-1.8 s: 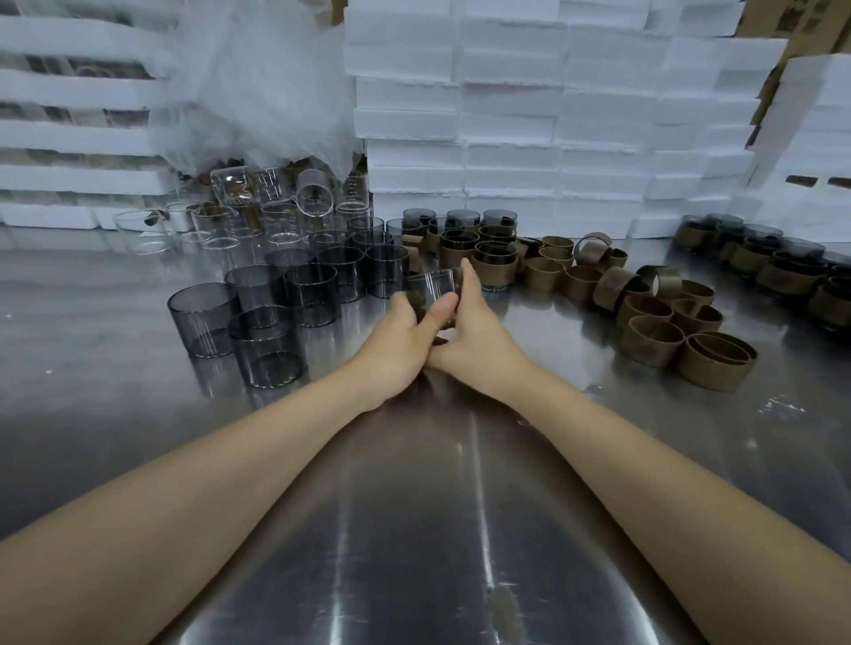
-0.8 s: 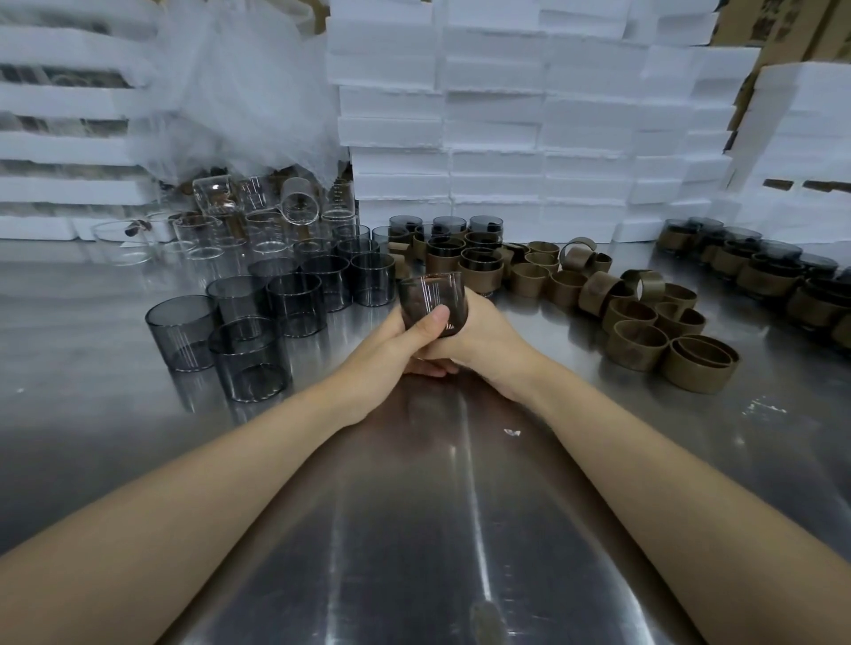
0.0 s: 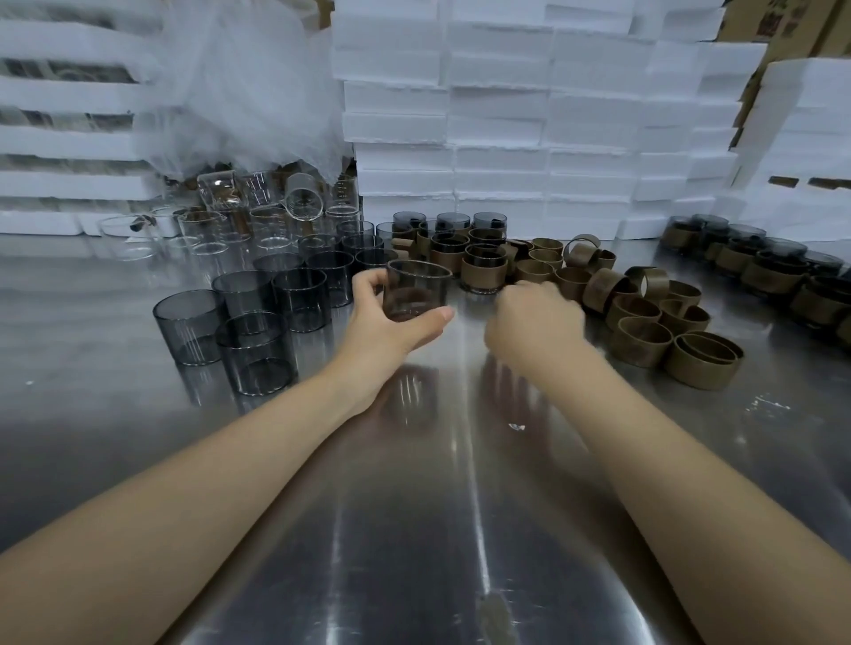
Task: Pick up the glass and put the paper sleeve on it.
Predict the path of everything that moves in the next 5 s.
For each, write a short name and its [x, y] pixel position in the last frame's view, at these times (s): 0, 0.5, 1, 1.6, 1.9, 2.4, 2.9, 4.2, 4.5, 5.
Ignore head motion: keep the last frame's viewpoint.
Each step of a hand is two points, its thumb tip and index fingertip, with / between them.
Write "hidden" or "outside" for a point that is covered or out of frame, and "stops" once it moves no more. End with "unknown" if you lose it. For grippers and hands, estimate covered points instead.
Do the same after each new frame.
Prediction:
smoky gray glass cup: [418, 291] [424, 306] [431, 301] [414, 295] [424, 300] [441, 303] [434, 303] [439, 313] stops
brown paper sleeve: [641, 342] [527, 344] [461, 331] [452, 280] [454, 286] [445, 292] [436, 299] [440, 312] stops
left hand: [450, 309]/[405, 275] [383, 274]/[433, 296] [430, 283]/[408, 281] [380, 260]/[418, 281] [421, 290]/[421, 272] [436, 291]/[427, 266] [417, 292]/[418, 273] [425, 323]/[454, 280] [427, 324]/[436, 268] [428, 315]/[433, 283]
right hand: [501, 316]/[505, 304] [526, 305]/[506, 292] [473, 305]/[461, 304] [465, 261]/[462, 260] [475, 266]/[470, 265] [465, 272]/[446, 248] [439, 286]/[430, 271] [441, 292]/[443, 281] [439, 293]/[445, 285] [440, 286]/[464, 296]

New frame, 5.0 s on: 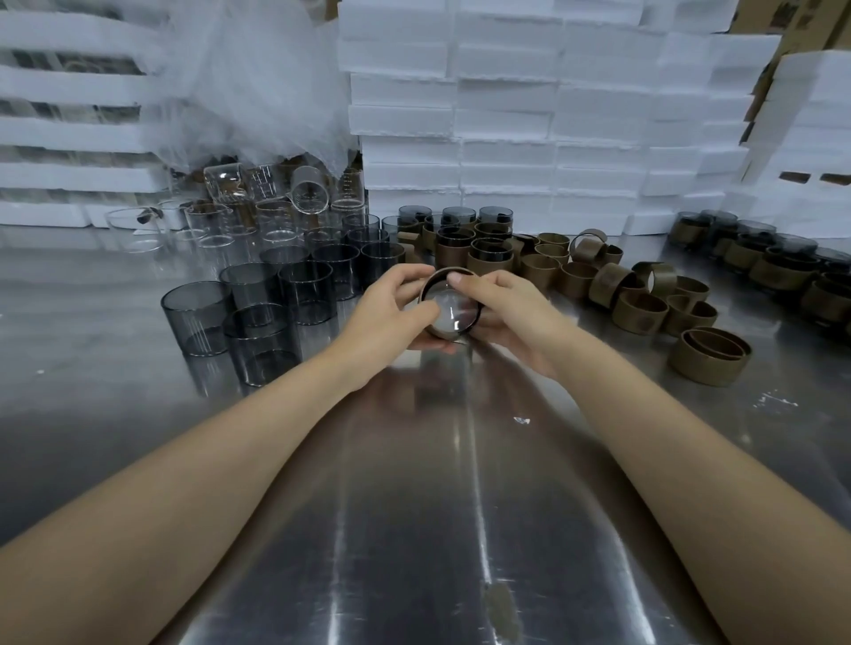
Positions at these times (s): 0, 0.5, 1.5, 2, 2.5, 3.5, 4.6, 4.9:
smoky gray glass cup: [451, 303] [449, 289] [451, 279] [460, 295] [446, 298] [459, 306] [443, 296] [436, 300]
brown paper sleeve: [452, 301] [448, 285] [452, 281] [460, 290] [446, 292] [460, 303] [443, 295] [436, 301]
left hand: [434, 308]/[439, 276] [439, 256]/[444, 302] [420, 256]/[452, 262] [475, 308]/[449, 255] [455, 331]/[421, 281] [478, 341]/[439, 293] [448, 331]/[412, 289] [442, 328]/[409, 287]
right hand: [446, 279]/[469, 289] [452, 261]/[427, 272] [474, 248]/[449, 239] [482, 267]/[465, 240] [477, 279]/[438, 265] [493, 275]/[466, 276] [478, 273]/[429, 281] [432, 263]/[428, 274]

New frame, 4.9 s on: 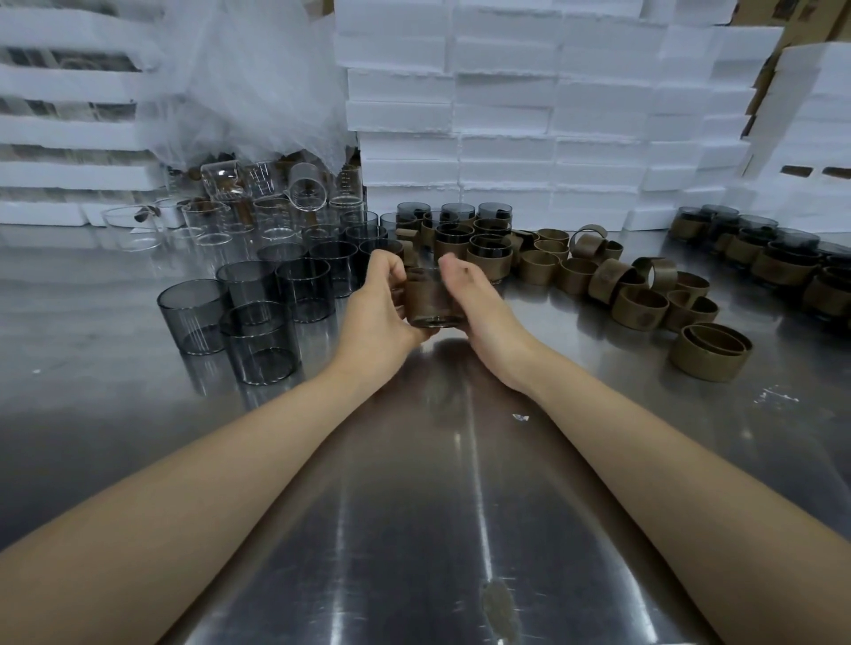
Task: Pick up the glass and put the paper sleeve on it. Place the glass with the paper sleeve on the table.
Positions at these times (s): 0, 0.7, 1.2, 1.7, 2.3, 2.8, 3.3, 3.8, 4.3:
smoky gray glass cup: [433, 297] [443, 290] [438, 246] stops
brown paper sleeve: [432, 298] [438, 301] [427, 260] stops
smoky gray glass cup: [259, 343] [259, 343] [259, 343] [323, 325] [433, 306] [458, 282] [455, 288] [445, 298] [428, 306]
left hand: [441, 325]/[406, 284] [412, 324]/[417, 312] [401, 324]/[362, 317] [422, 326]/[407, 314] [443, 315]/[423, 302] [460, 310]/[444, 252] [432, 290]/[431, 258] [429, 271]/[423, 282] [454, 285]/[414, 279]
right hand: [430, 259]/[426, 271] [452, 294]/[434, 292] [436, 329]/[434, 311] [441, 327]/[433, 312] [431, 343]/[437, 293] [432, 311]/[450, 253] [433, 334]/[443, 264] [439, 336]/[431, 267] [426, 318]/[414, 249]

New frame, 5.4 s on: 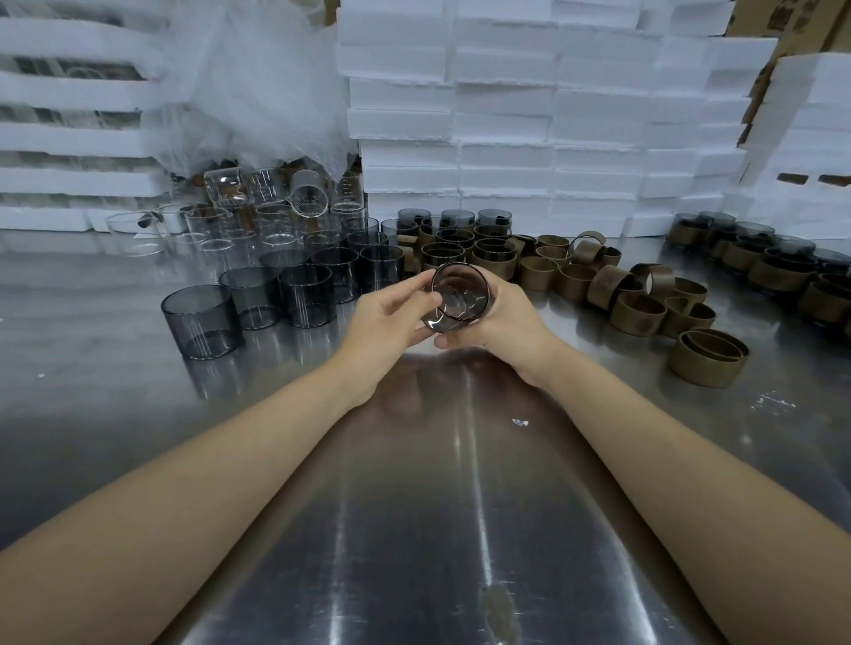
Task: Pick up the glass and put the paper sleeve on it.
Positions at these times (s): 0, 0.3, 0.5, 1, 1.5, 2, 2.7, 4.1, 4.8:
smoky gray glass cup: [457, 297] [449, 287] [444, 288] [445, 297] [434, 306] [428, 309] [430, 310] [436, 288] [408, 281]
left hand: [432, 295]/[443, 273] [399, 266]/[428, 265] [461, 294]/[440, 249] [436, 284]/[435, 252] [450, 291]/[451, 273] [472, 316]/[451, 279] [407, 268]/[446, 269] [480, 328]/[456, 282] [427, 307]/[425, 300]
right hand: [438, 350]/[435, 281] [427, 305]/[431, 278] [460, 259]/[413, 297] [455, 267]/[424, 315] [446, 271]/[405, 337] [443, 278]/[406, 334] [447, 273]/[409, 326] [457, 259]/[415, 271] [407, 292]/[418, 240]

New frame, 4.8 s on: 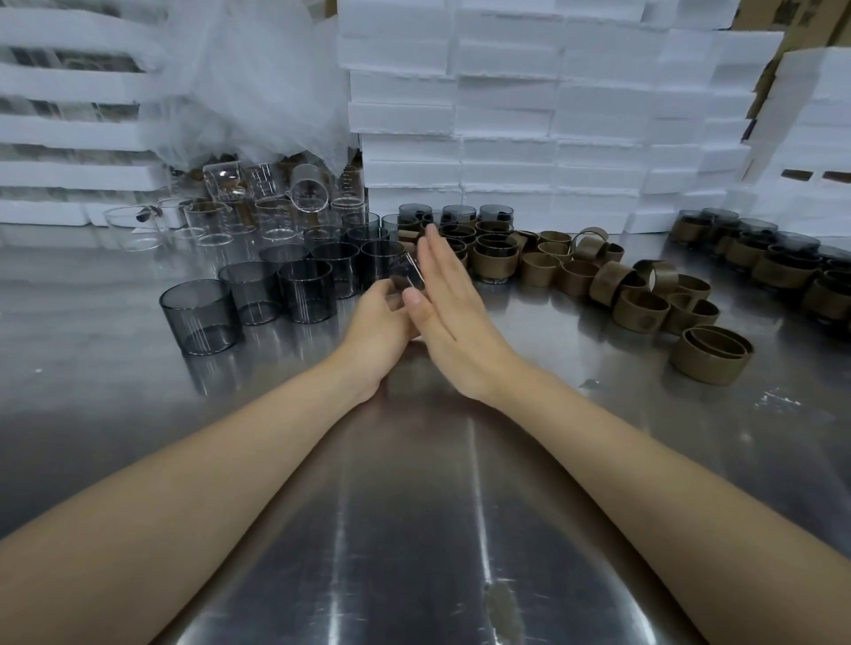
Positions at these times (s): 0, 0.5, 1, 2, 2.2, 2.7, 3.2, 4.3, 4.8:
smoky gray glass cup: [410, 277] [442, 265] [452, 284] [411, 308] [411, 307] [445, 275] [419, 305] [424, 301] [436, 306]
brown paper sleeve: [640, 310] [640, 310] [640, 310] [640, 310] [640, 310] [640, 310] [640, 310] [534, 320] [472, 256]
left hand: [429, 303]/[426, 296] [442, 281]/[425, 264] [473, 302]/[439, 253] [413, 255]/[428, 268] [394, 244]/[420, 275] [395, 257]/[443, 276] [386, 244]/[421, 261] [422, 281]/[434, 265] [435, 300]/[447, 268]
right hand: [409, 287]/[420, 235] [487, 234]/[426, 244] [504, 232]/[433, 255] [400, 350]/[414, 281] [389, 350]/[397, 277] [427, 305]/[457, 242] [406, 302]/[414, 297] [527, 296]/[543, 285] [497, 274]/[487, 255]

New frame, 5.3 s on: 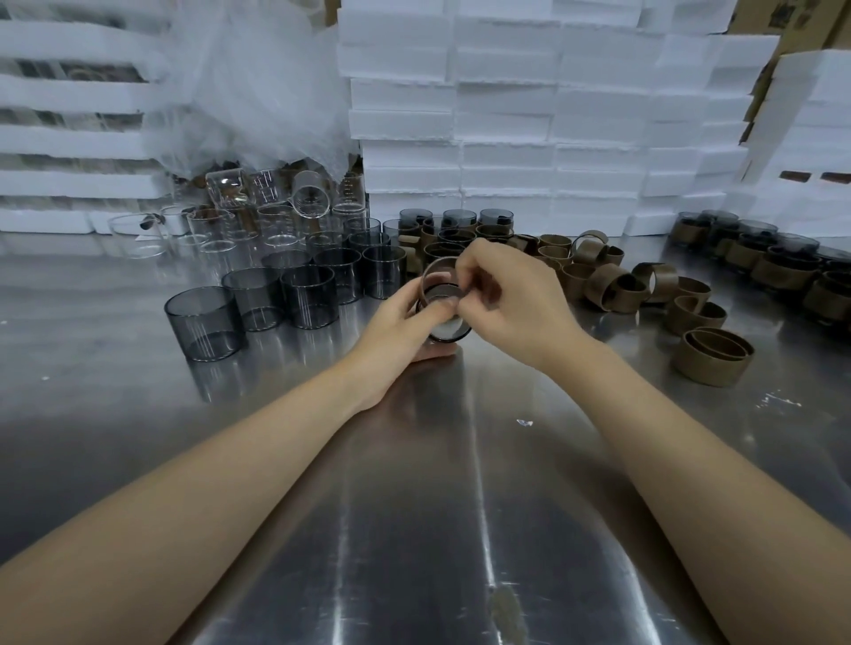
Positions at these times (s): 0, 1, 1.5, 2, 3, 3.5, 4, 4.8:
smoky gray glass cup: [445, 313] [439, 308] [439, 307] [442, 307] [452, 295] [453, 288] [444, 289] [443, 298]
brown paper sleeve: [445, 285] [442, 300] [449, 303] [451, 306] [452, 299] [455, 296] [445, 281] [444, 302]
left hand: [453, 297]/[459, 284] [437, 326]/[450, 281] [431, 333]/[449, 280] [426, 332]/[447, 276] [429, 263]/[455, 274] [427, 259]/[457, 272] [462, 327]/[427, 259] [459, 337]/[417, 268]
right hand: [469, 295]/[462, 285] [468, 286]/[435, 274] [468, 286]/[430, 264] [470, 287]/[433, 263] [468, 254]/[440, 269] [478, 262]/[450, 252] [466, 263]/[434, 261] [474, 294]/[443, 263]

